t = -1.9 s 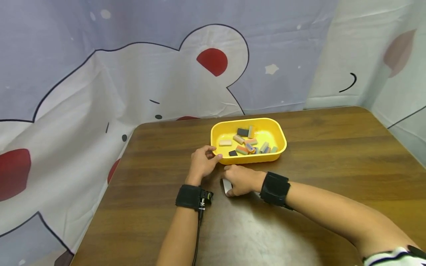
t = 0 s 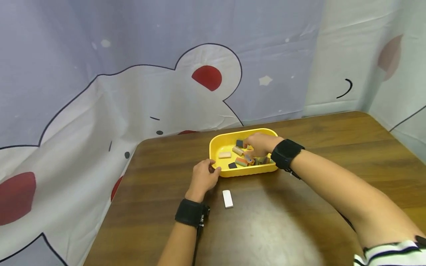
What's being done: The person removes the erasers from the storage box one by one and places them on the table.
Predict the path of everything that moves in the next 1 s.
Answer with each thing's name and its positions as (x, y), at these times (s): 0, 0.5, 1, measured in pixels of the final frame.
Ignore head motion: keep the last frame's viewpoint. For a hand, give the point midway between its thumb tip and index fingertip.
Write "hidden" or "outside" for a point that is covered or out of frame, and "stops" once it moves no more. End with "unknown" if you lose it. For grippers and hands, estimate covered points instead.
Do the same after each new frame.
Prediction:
right hand: (242, 152) (246, 162) (247, 162)

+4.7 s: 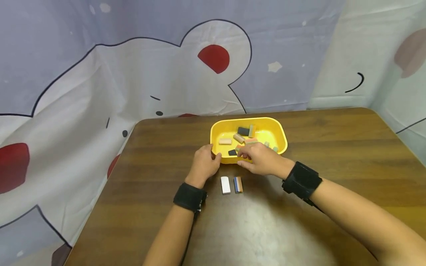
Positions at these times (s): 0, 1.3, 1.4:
right hand: (236, 160) (241, 148) (241, 149)

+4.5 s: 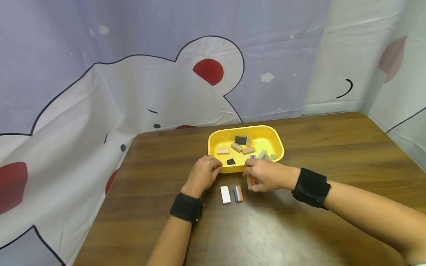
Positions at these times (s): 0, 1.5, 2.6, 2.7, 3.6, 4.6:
bright orange and green eraser: (251, 181) (250, 193) stops
right hand: (245, 181) (244, 195) (247, 158) (248, 158) (257, 161) (257, 154)

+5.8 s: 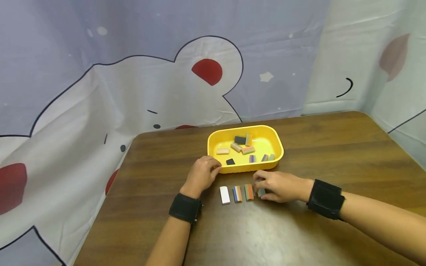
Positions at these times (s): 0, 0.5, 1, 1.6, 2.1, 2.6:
right hand: (257, 195) (254, 197) (255, 197) (254, 196) (254, 188) (245, 162)

